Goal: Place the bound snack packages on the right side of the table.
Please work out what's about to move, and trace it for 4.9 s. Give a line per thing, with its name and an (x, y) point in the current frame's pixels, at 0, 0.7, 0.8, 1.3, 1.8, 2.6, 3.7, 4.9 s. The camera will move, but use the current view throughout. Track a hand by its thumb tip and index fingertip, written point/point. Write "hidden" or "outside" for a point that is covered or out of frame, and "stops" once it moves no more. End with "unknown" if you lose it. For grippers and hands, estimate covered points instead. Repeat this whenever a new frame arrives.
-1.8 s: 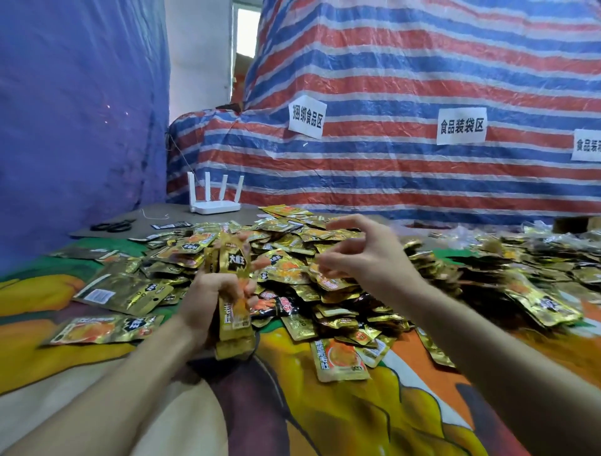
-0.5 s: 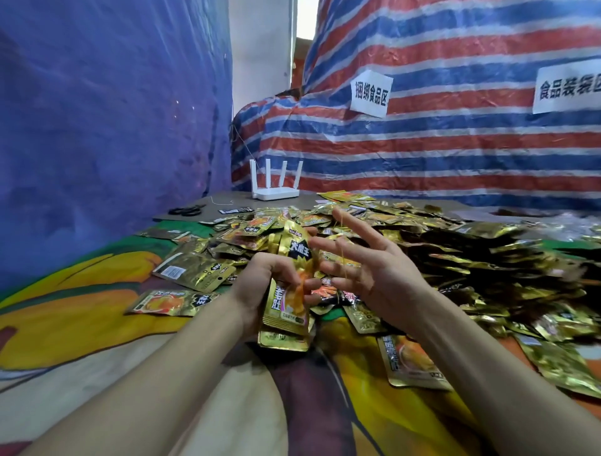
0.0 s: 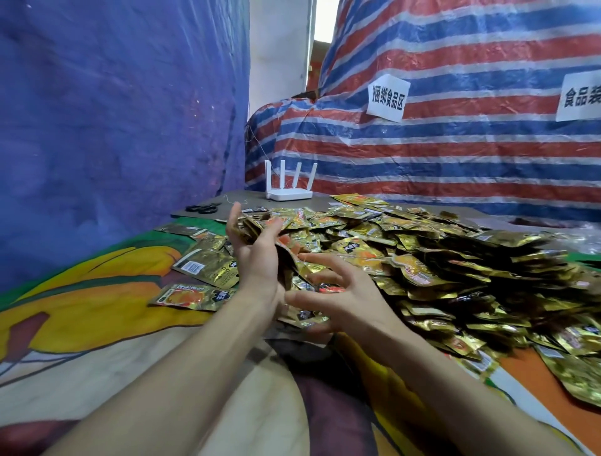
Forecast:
stack of gold snack packets: (280, 256) (326, 254) (329, 254) (342, 280) (313, 268) (335, 246) (450, 187) hidden
left hand: (281, 221)/(249, 201) (305, 226)/(334, 244) (309, 227)/(338, 244) (329, 242)/(356, 258) (324, 249)/(319, 225) (319, 224)/(346, 236) (341, 270)/(346, 269) (319, 243)/(271, 204)
right hand: (285, 299)/(297, 254) (305, 275)/(325, 220) (306, 278)/(325, 224) (374, 244)/(333, 246) (320, 285)/(312, 228) (316, 298)/(332, 231) (416, 203)/(461, 184) (353, 270)/(354, 262)

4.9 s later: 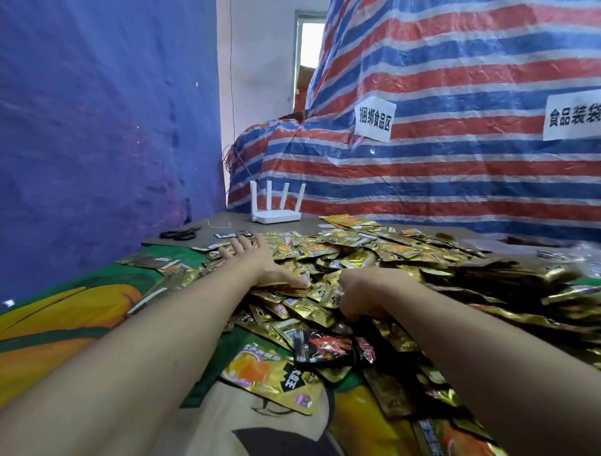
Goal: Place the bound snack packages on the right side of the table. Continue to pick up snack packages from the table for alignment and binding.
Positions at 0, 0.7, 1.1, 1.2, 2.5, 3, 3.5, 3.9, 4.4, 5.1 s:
stack of gold snack packets: hidden (279, 257) (270, 240) (277, 240) (316, 334) (328, 335) (444, 359) (436, 359) (438, 364) (321, 346)
left hand: (308, 278)/(253, 231) (265, 271)/(271, 271) (250, 241)/(251, 243) (256, 248)/(255, 247) (354, 339)/(339, 273) (368, 354)/(365, 282) (470, 390)/(487, 307) (457, 395)/(487, 314) (461, 395)/(494, 313) (351, 353)/(361, 306)
right hand: (349, 311)/(350, 300) (342, 284)/(334, 282) (333, 274)/(328, 250) (337, 279)/(330, 253) (333, 308)/(298, 300) (346, 311)/(339, 293) outside outside outside (350, 305)/(356, 311)

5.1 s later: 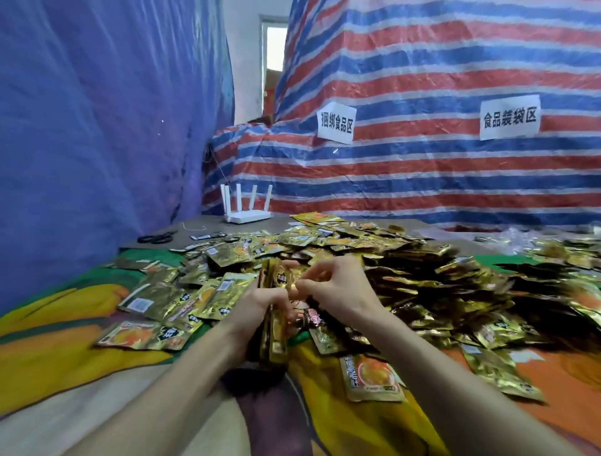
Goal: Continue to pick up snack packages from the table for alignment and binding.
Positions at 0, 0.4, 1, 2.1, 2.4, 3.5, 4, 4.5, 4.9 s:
stack of gold snack packets: (274, 310) (267, 309) (262, 312) (269, 285) (265, 283) (374, 256) hidden hidden hidden
yellow rubber band: (295, 284) (294, 291) (302, 283) (264, 286) (265, 283) hidden hidden hidden hidden
left hand: (293, 311)/(304, 281) (286, 301)/(306, 276) (279, 305)/(303, 274) (258, 257)/(288, 270) (259, 259)/(280, 276) (299, 277)/(297, 275) (264, 298)/(241, 281) (248, 298)/(215, 287) (234, 296)/(213, 278)
right hand: (295, 281)/(299, 285) (298, 289)/(304, 295) (335, 268)/(318, 253) (262, 318)/(266, 277) (266, 297)/(273, 284) (355, 258)/(358, 250) (295, 267)/(304, 238) (248, 295)/(278, 282) (262, 290)/(279, 286)

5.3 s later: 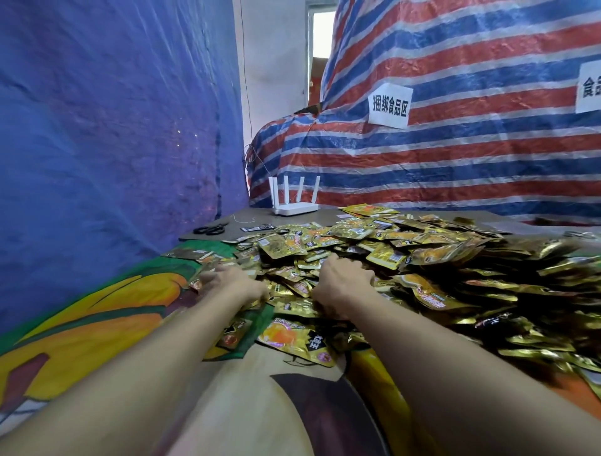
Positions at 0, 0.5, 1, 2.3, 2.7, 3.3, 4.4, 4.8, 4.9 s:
stack of gold snack packets: hidden (244, 292) (236, 272) (346, 279) (338, 286) (344, 292) (358, 310) stops
left hand: (263, 289)/(215, 266) (258, 290)/(203, 274) (222, 260)/(215, 264) (364, 302)/(352, 273) (355, 299)/(333, 255) (384, 311)/(319, 224) (381, 327)/(370, 242) stops
right hand: (320, 288)/(334, 269) (330, 275)/(327, 276) (330, 237)/(331, 242) (366, 247)/(343, 257) (354, 264)/(345, 257) (352, 244)/(343, 263) outside outside outside

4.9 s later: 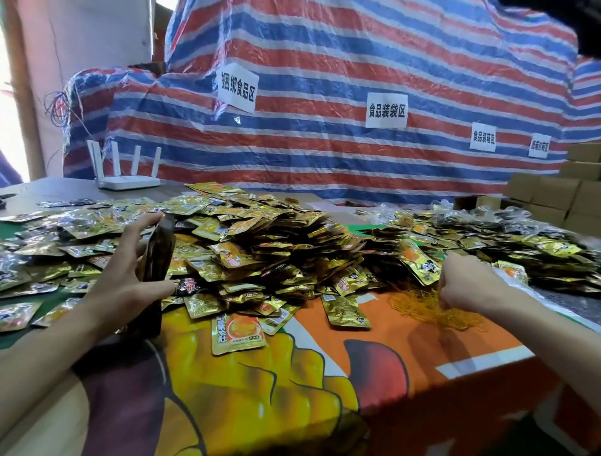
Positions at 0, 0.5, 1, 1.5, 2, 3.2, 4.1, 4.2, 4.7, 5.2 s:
stack of gold snack packets: (155, 273) (154, 271) (126, 263) (124, 270) (114, 262) (142, 252) (224, 190) (257, 184) hidden hidden
yellow rubber band: hidden hidden (181, 242) (161, 254) (162, 239) (135, 241) hidden hidden hidden hidden
left hand: (176, 286)/(170, 216) (173, 285)/(170, 214) (155, 267)/(185, 245) (142, 269)/(163, 264) (124, 258)/(152, 247) (132, 232)/(161, 235) (158, 222)/(172, 220) (167, 232)/(182, 230) (147, 258)/(164, 243) (72, 259)/(86, 229)
right hand: (452, 301)/(447, 295) (437, 279)/(433, 276) (188, 239)/(195, 243) (170, 252)/(170, 258) (188, 228)/(175, 203) (117, 280)/(134, 226) (200, 200)/(227, 185) (234, 185)/(260, 175) (254, 194)/(291, 185) (141, 256)/(148, 223)

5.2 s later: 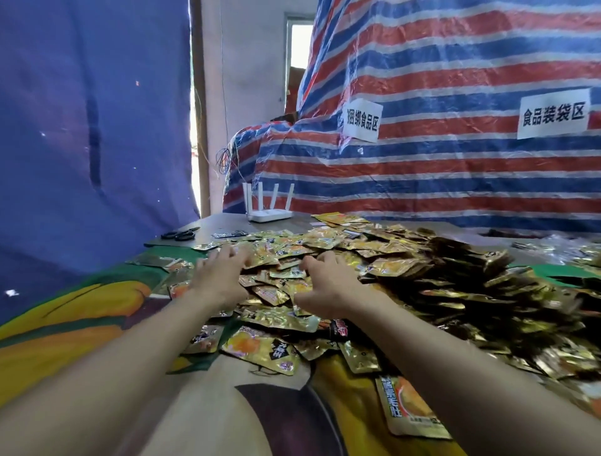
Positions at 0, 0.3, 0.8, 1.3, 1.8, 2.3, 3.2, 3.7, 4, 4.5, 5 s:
stack of gold snack packets: hidden hidden (267, 268) (262, 250) (300, 259) (314, 302) (273, 302) (278, 319) (282, 278) (295, 292) (310, 289)
left hand: (243, 290)/(253, 263) (240, 295)/(261, 262) (257, 266)/(262, 264) (229, 244)/(239, 231) (273, 280)/(268, 246) (299, 320)/(307, 268) (259, 327)/(261, 288) (243, 312)/(251, 297) (246, 298)/(247, 290) (297, 298)/(307, 284) (320, 315)/(311, 277)
right hand: (298, 294)/(302, 260) (292, 307)/(314, 305) (320, 295)/(317, 294) (325, 270)/(324, 274) (333, 277)/(349, 266) (305, 320)/(305, 297) (304, 329)/(300, 319) (301, 325)/(307, 318) (313, 294)/(308, 297) (318, 264)/(318, 258) (337, 244)/(308, 257)

